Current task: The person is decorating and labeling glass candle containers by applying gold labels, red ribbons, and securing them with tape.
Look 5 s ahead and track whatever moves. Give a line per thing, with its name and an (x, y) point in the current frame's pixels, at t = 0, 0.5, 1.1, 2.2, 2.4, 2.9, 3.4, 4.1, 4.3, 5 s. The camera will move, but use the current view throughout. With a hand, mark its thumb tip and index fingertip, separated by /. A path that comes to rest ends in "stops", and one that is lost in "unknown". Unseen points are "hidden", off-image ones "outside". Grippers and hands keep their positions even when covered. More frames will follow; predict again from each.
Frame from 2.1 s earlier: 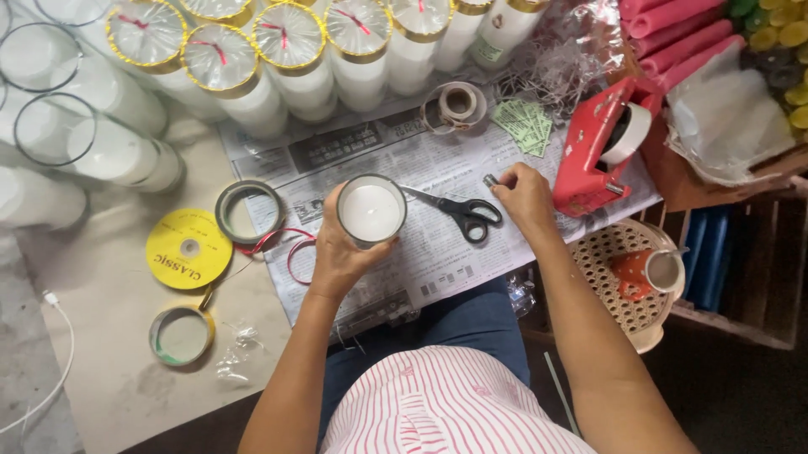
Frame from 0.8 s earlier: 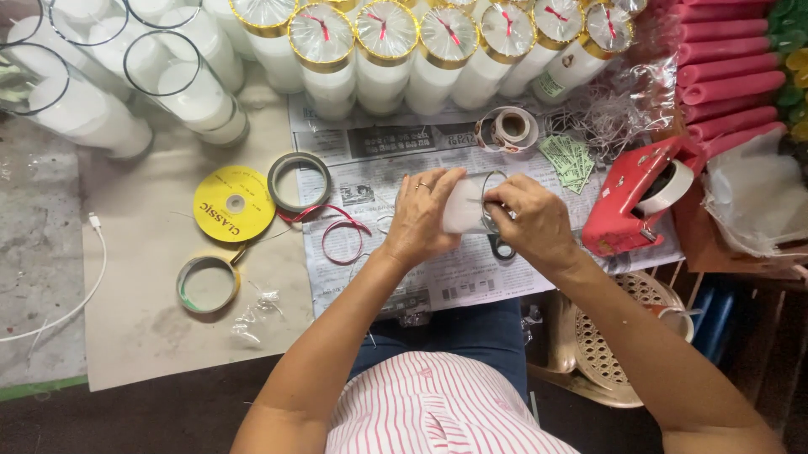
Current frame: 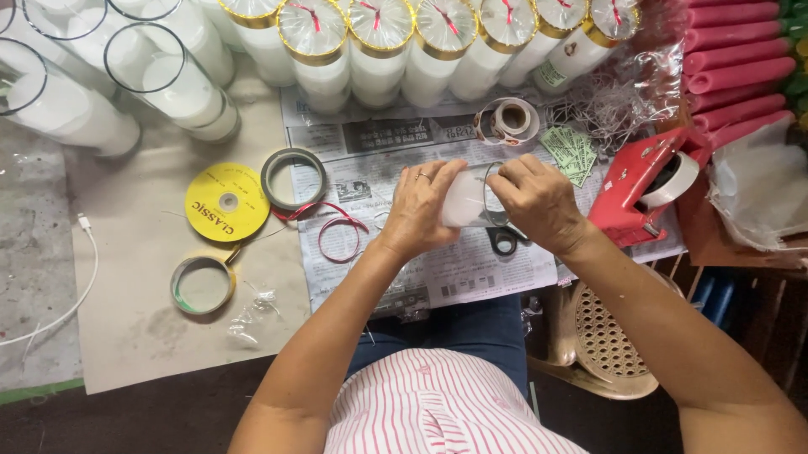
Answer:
white candle in clear glass: (462, 198) (465, 198) (463, 195) (463, 204) (464, 205) (464, 206) (466, 208) (465, 207) (464, 195) (390, 193)
small metal nail clipper: hidden hidden hidden (499, 212) (500, 213) (503, 198) (506, 210) (516, 216) (561, 216) (570, 183)
left hand: (453, 230)/(466, 162) (455, 234)/(467, 164) (457, 233)/(465, 161) (460, 238)/(475, 171) (461, 239)/(477, 173) (460, 238)/(475, 175) (463, 238)/(476, 176) (461, 238)/(476, 176) (467, 240)/(447, 167) (391, 190)/(374, 172)
right hand: (505, 172)/(502, 187) (511, 185)/(508, 200) (504, 187)/(508, 199) (515, 205)/(514, 216) (512, 212)/(510, 217) (511, 202)/(514, 204) (506, 219)/(508, 214) (531, 229)/(527, 219) (565, 226)/(567, 218) (553, 213)/(570, 183)

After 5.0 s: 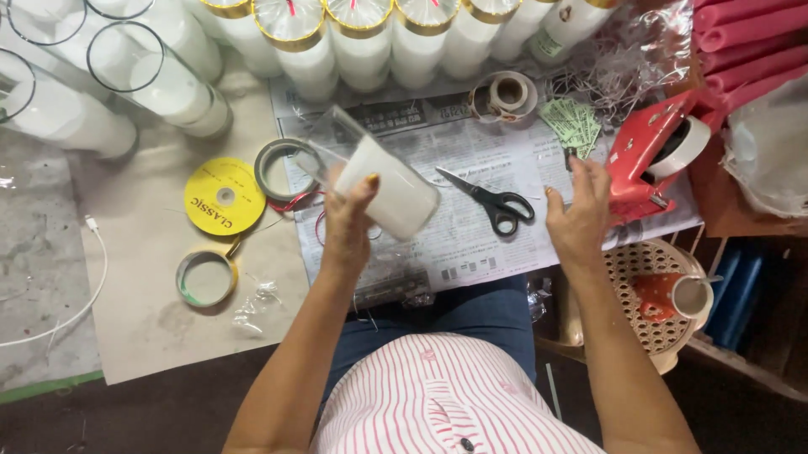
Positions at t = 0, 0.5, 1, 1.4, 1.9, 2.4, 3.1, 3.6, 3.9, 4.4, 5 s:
white candle in clear glass: (375, 180) (431, 193) (436, 192) (436, 192) (436, 192) (436, 192) (436, 192) (421, 184) (405, 183) (408, 191) (409, 194)
black scissors: (494, 203) (481, 186) (515, 196) stops
green printed label: hidden hidden hidden hidden hidden hidden (570, 132) (525, 210) (454, 225) (416, 227) (417, 227)
left hand: (376, 177)/(361, 160) (453, 224)/(405, 163) (375, 218)/(367, 188) (348, 239)/(340, 211) (341, 241)/(336, 215) (342, 248)/(335, 226) (387, 240)/(375, 209) (445, 212)/(423, 175) (396, 197)/(419, 184) (404, 221)/(404, 175) (419, 224)/(403, 185)
right hand: (553, 192)/(569, 159) (484, 196)/(484, 175) (566, 147)/(564, 141) (563, 141)/(574, 126) (587, 118)/(587, 121) (560, 140)/(575, 127) (587, 140)/(581, 132) (545, 220)/(548, 207) (472, 228)/(475, 219) (434, 226)/(435, 219) (464, 223)/(467, 211)

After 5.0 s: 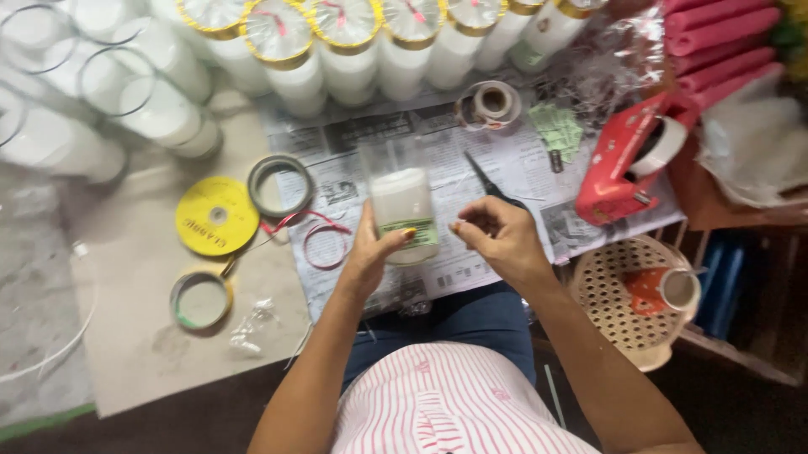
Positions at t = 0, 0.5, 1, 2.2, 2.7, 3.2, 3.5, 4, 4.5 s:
white candle in clear glass: (400, 202) (390, 203) (384, 198) (409, 215) (403, 201) (396, 199) (392, 192) (388, 190) (376, 198)
green printed label: (410, 233) (400, 238) (394, 231) (410, 249) (420, 235) (423, 226) (420, 219) (433, 206) (435, 211)
left hand: (412, 230)/(394, 193) (408, 233)/(385, 195) (401, 230)/(378, 195) (417, 249)/(403, 201) (399, 229)/(396, 192) (406, 232)/(387, 184) (404, 226)/(386, 179) (426, 229)/(386, 178) (430, 243)/(381, 180)
right hand: (456, 226)/(458, 215) (648, 194)/(652, 195) (642, 211)/(645, 211) (445, 249)/(457, 230) (665, 206)/(665, 204) (667, 188)/(668, 189) (635, 216)/(634, 222) (484, 252)/(470, 256) (438, 229)/(439, 251)

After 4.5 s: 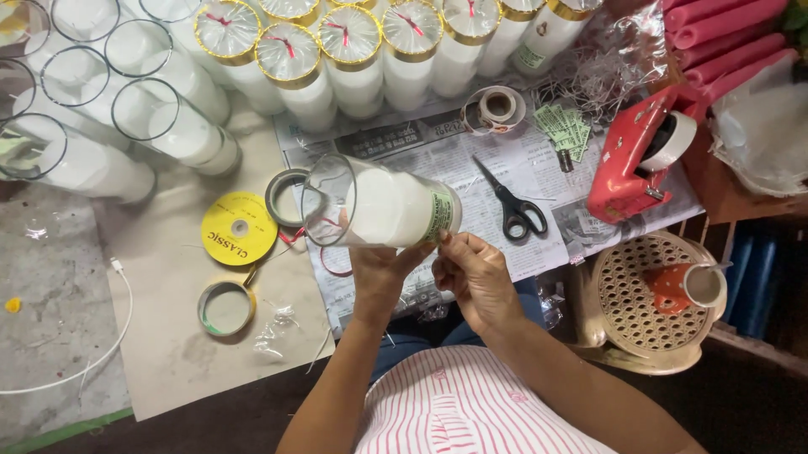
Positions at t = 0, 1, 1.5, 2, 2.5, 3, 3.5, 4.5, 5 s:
white candle in clear glass: (381, 206) (391, 210) (438, 207) (441, 203) (441, 203) (441, 203) (441, 203) (441, 203) (429, 213)
green printed label: (439, 216) hidden hidden hidden hidden hidden hidden hidden (438, 246)
roll of picture stickers: (497, 106) (497, 106) (498, 107) (497, 97) (498, 93) (500, 91) (501, 88) (494, 107) (494, 107)
small picture sticker: hidden hidden hidden (477, 128) (487, 116) (498, 102) (512, 85) (512, 155) (510, 203)
left hand: (435, 246)/(385, 188) (438, 240)/(386, 195) (446, 236)/(416, 183) (451, 129)/(457, 126) (476, 127)/(477, 124) (478, 118)/(485, 111) (458, 104)/(463, 93) (405, 219)/(387, 135) (409, 178)/(435, 170)
right hand: (443, 233)/(446, 255) (452, 253)/(454, 245) (490, 142)/(488, 133) (477, 128)/(476, 136) (484, 113)/(481, 109) (489, 108)/(486, 107) (527, 89)/(520, 85) (523, 166)/(526, 163) (530, 214)/(522, 207)

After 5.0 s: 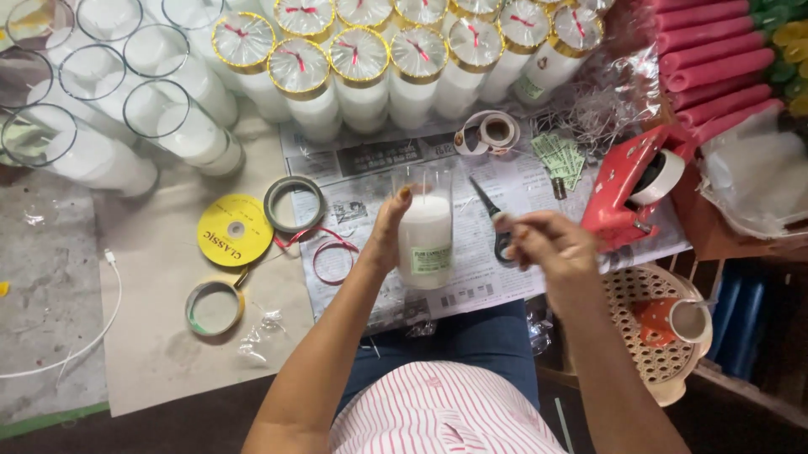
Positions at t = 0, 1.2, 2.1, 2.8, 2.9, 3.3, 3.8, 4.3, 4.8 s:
white candle in clear glass: (424, 227) (433, 228) (434, 213) stops
small picture sticker: (502, 222) (447, 242) hidden hidden hidden hidden hidden hidden hidden
gold tape roll with grey core: (293, 204) (293, 204) (293, 196) (396, 271) (398, 281) (398, 280) (388, 277) stops
left hand: (407, 191)/(433, 186) (437, 229)/(437, 187) (317, 216)/(310, 214) (387, 288)/(394, 275) (393, 297)/(400, 284) (405, 301)/(404, 285) (412, 302)/(405, 290) (413, 308)/(407, 293) (409, 304)/(400, 292)
right hand: (520, 235)/(514, 227) (423, 257)/(452, 204) (447, 275)/(476, 222) (422, 282)/(418, 255) (421, 288)/(414, 264) (434, 294)/(431, 289) (420, 295)/(416, 279) (426, 294)/(422, 291) (426, 301)/(421, 303)

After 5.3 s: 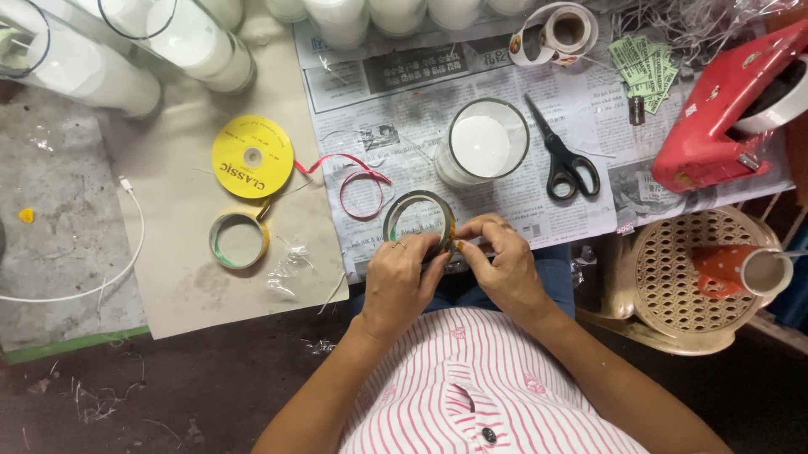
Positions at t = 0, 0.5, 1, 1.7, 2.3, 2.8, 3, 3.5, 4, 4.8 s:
gold tape roll with grey core: (419, 224) (437, 245) (435, 242) (439, 248) (380, 168) (386, 159) (387, 156) (389, 151) (392, 146) (395, 154)
left hand: (449, 255)/(440, 240) (452, 261)/(443, 246) (465, 269)/(456, 251) (467, 279)/(458, 262) (421, 205)/(395, 210) (429, 194)/(404, 196) (429, 193)/(406, 195) (432, 187)/(409, 190) (434, 184)/(411, 184) (435, 192)/(414, 190)
right hand: (461, 242)/(458, 236) (471, 239)/(466, 239) (490, 238)/(474, 222) (483, 237)/(482, 235) (529, 189)/(529, 192) (536, 183)/(536, 188) (538, 181)/(537, 186) (538, 177)/(538, 182) (538, 158)/(538, 161) (524, 177)/(530, 149)

